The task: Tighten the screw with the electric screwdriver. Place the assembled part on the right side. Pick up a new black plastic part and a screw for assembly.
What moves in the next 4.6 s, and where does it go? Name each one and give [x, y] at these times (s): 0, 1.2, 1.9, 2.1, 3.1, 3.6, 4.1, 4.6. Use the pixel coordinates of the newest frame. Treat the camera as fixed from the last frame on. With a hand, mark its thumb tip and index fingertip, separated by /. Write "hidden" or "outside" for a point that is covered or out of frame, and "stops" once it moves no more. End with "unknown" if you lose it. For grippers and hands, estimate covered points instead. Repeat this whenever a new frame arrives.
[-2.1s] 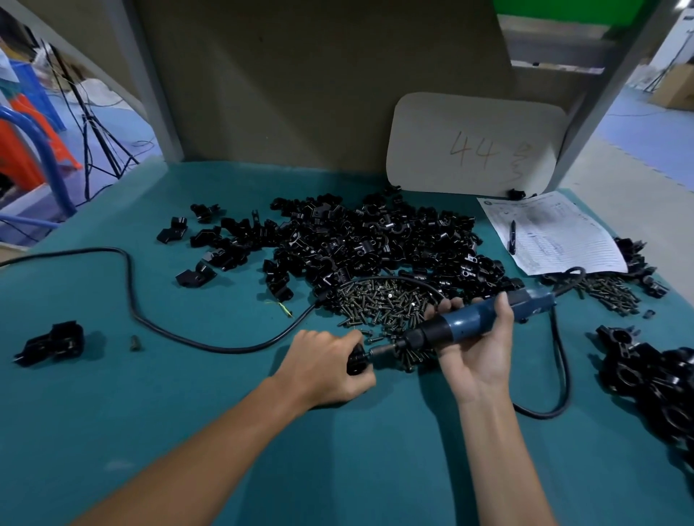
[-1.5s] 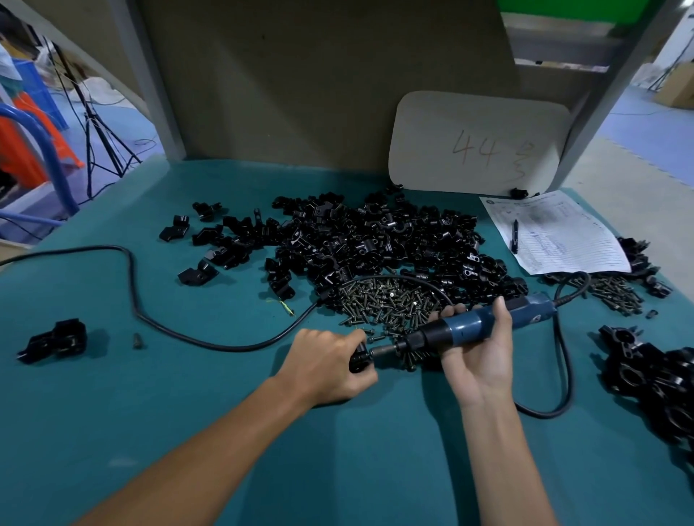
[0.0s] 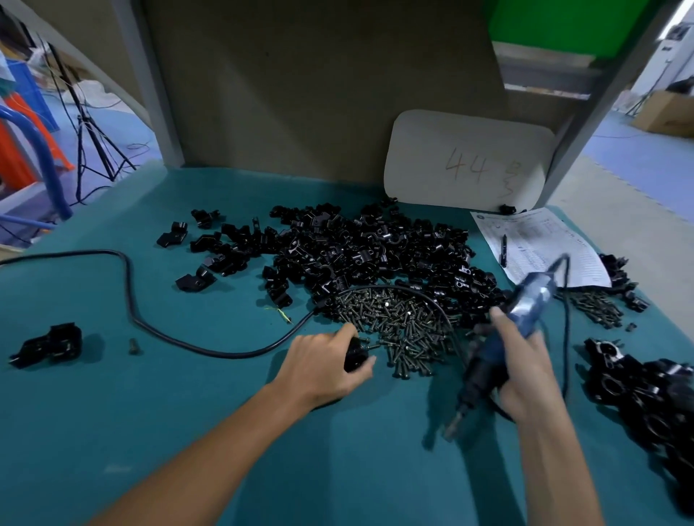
blue electric screwdriver: [503, 345] [480, 372] stops
assembled black plastic clamp: [355, 354] outside hidden hidden hidden hidden hidden hidden
black plastic clamp part: hidden hidden hidden hidden [319, 305] [328, 311] [329, 323] [331, 334]
black plastic clamp half: hidden hidden hidden hidden [398, 259] [403, 319] [388, 321] [381, 327]
left hand: [375, 356]/[352, 347] [346, 339]/[329, 306] [307, 296]/[302, 290] [288, 313]/[298, 286] [336, 303]/[326, 293] [341, 314]/[334, 294] [338, 326]/[349, 303] [341, 340]/[332, 314]
right hand: [488, 309]/[494, 316] outside [455, 289]/[459, 269] [406, 261]/[416, 241] [391, 251]/[395, 257] [411, 318]/[403, 306] [388, 324]/[389, 315] [383, 326]/[386, 320]

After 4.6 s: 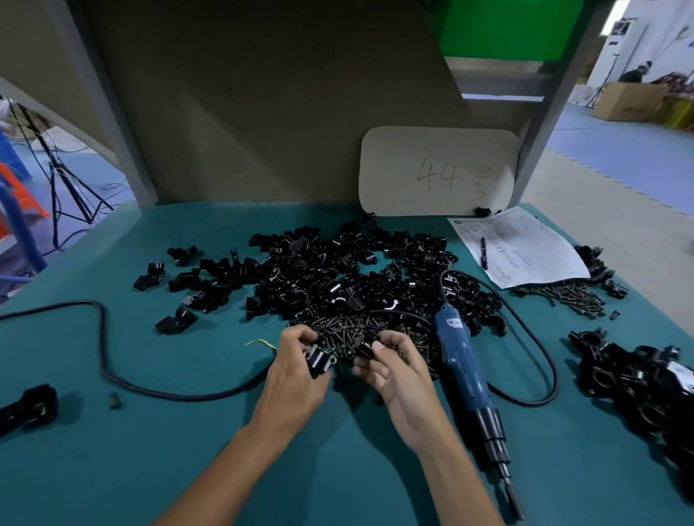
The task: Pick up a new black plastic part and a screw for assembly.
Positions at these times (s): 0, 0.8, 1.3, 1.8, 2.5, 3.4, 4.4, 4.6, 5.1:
black plastic clamp part: [318, 361] [322, 350] [344, 358] [344, 360] [344, 360] [344, 361] [339, 351] [338, 351] [345, 354]
black plastic clamp half: [368, 348] [367, 348] [357, 360] hidden hidden hidden hidden hidden hidden
small dark screw: hidden hidden hidden hidden hidden hidden hidden [371, 340] [360, 352]
left hand: [329, 365]/[316, 340] [338, 350]/[331, 325] [352, 365]/[352, 337] [354, 366]/[354, 336] [356, 366]/[355, 341] [356, 367]/[355, 344] [350, 361]/[348, 337] stops
right hand: [370, 346]/[371, 340] [375, 343]/[371, 324] [360, 354]/[353, 346] [357, 354]/[351, 351] [356, 356]/[353, 350] [357, 358]/[354, 352] [365, 321]/[367, 319] [370, 344]/[373, 338] [364, 354]/[362, 348]

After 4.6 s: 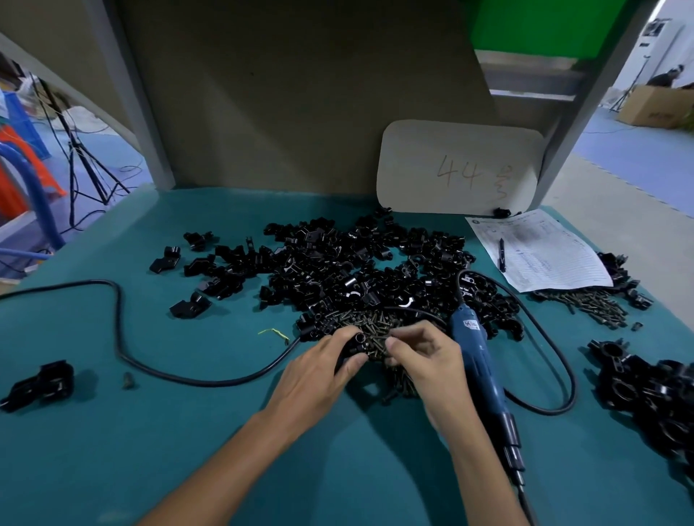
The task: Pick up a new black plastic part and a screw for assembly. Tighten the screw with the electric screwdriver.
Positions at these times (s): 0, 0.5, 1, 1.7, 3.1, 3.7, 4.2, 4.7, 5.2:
blue electric screwdriver: [486, 385] [486, 385] [486, 385] [487, 386] [466, 340] [463, 340] stops
black plastic clamp part: [352, 346] [359, 349] [356, 349] [358, 350] [353, 350] [356, 355] stops
small dark screw: [387, 337] [375, 348] hidden hidden hidden hidden hidden hidden hidden
left hand: [364, 356]/[362, 332] [366, 358]/[362, 334] [364, 358]/[362, 334] [365, 359]/[362, 332] [363, 359]/[353, 334] [364, 364]/[357, 342] [364, 369]/[361, 345] [353, 368]/[357, 348] [368, 378]/[356, 340]
right hand: [385, 341]/[389, 335] [378, 351]/[378, 345] [370, 345]/[369, 359] [450, 364]/[488, 337] [505, 323]/[474, 323] [495, 322]/[473, 323] stops

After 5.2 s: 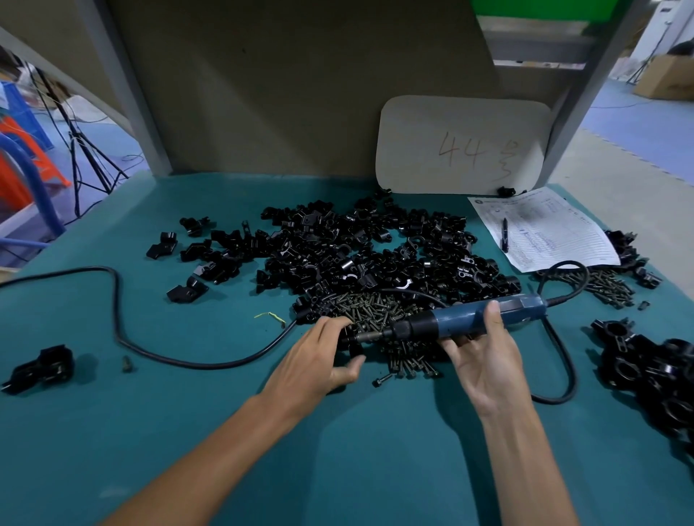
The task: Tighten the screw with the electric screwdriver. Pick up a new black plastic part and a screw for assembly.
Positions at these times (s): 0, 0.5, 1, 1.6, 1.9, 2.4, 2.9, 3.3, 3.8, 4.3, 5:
blue electric screwdriver: [455, 321] [455, 321] [455, 322] [521, 350] [499, 368] [499, 368] [499, 368] [499, 368] [499, 368] [507, 349] [481, 324]
black plastic clamp part: [348, 339] [348, 342] [347, 343] [327, 327] [324, 318] [327, 328] [339, 340] [346, 342] [351, 346] [352, 346] [353, 355]
small dark screw: hidden hidden hidden hidden hidden [367, 334] [359, 327] [364, 331] hidden hidden [374, 352]
left hand: [363, 360]/[351, 322] [361, 359]/[350, 324] [361, 356]/[352, 328] [353, 340]/[329, 310] [341, 323]/[322, 292] [346, 328]/[332, 321] [353, 338]/[346, 322] [361, 346]/[352, 323] [359, 352]/[350, 330] [363, 352]/[354, 330] [361, 361]/[353, 349]
right hand: [488, 304]/[470, 303] [487, 305]/[470, 305] [491, 303]/[471, 303] [493, 328]/[529, 321] [422, 359]/[429, 334] [377, 331]/[366, 326] [372, 322]/[359, 316] [374, 325]/[359, 321] [362, 329]/[366, 349] [482, 353]/[518, 326] [530, 297]/[489, 292]

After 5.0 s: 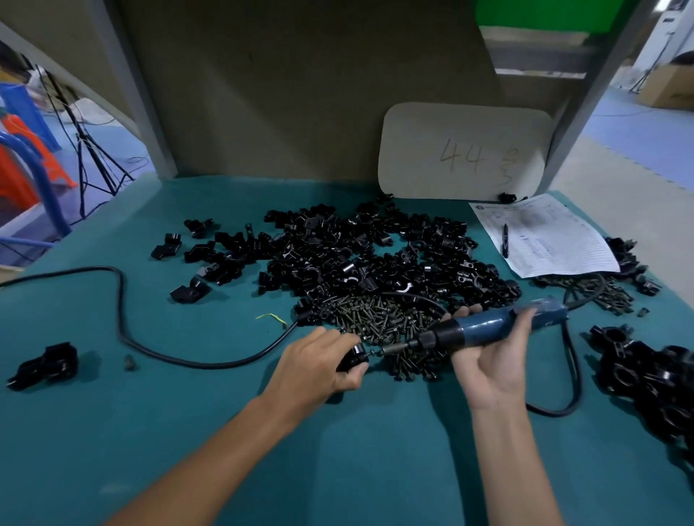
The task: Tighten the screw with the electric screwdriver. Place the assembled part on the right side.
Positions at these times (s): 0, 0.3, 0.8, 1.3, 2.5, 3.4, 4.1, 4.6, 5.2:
blue electric screwdriver: [479, 328] [472, 328] [475, 329] [460, 335] [452, 336] [451, 335] [503, 336] [475, 367] [475, 367]
black plastic clamp part: [352, 357] [352, 361] [355, 377] [349, 365] [347, 367] [346, 366] [344, 361] [352, 350] [616, 360]
left hand: [361, 362]/[353, 351] [362, 368]/[354, 357] [366, 378]/[345, 378] [366, 370]/[340, 365] [360, 366]/[335, 369] [359, 366]/[338, 368] [369, 364]/[343, 342] [348, 372]/[344, 335] [335, 352]/[334, 339]
right hand: [529, 302]/[489, 296] [518, 303]/[478, 299] [513, 313]/[482, 302] [495, 309]/[470, 313] [484, 307]/[454, 311] [487, 310]/[452, 310] [495, 308]/[494, 313] [353, 363]/[359, 317] [598, 364]/[610, 349]

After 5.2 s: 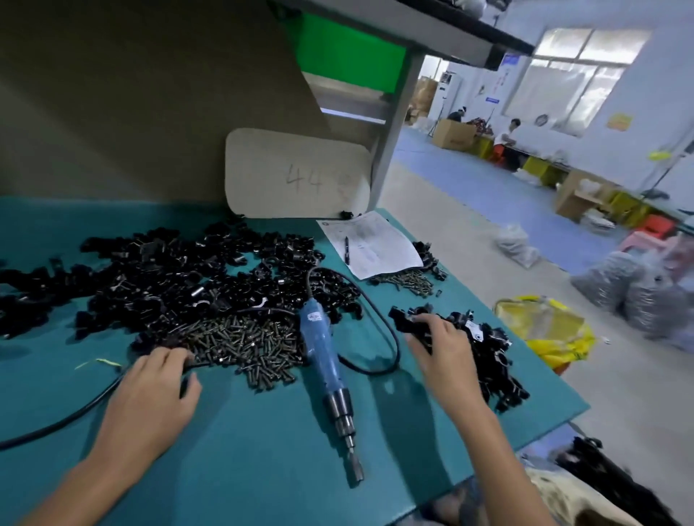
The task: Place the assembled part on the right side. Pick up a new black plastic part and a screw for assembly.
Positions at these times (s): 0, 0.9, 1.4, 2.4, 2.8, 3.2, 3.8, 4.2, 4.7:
black plastic clamp part: hidden hidden [137, 322] [119, 330] [113, 338] [96, 337] [172, 358] [183, 352] [185, 354]
black plastic clamp half: hidden hidden hidden hidden [198, 340] [206, 315] [249, 347] [240, 352] [238, 347]
left hand: [189, 382]/[186, 368] [174, 307]/[146, 280] [150, 325]/[157, 307] [141, 313]/[132, 310] [104, 312]/[133, 314] [133, 328]/[124, 325] [205, 350]/[201, 353] [206, 341]/[197, 334] [189, 349]/[200, 329]
right hand: [408, 334]/[414, 322] [242, 303]/[241, 287] [262, 284]/[262, 297] [231, 344]/[235, 331] [196, 348]/[188, 331] [201, 315]/[190, 313] [231, 350]/[240, 336] [237, 336]/[237, 330] [243, 337]/[236, 322]

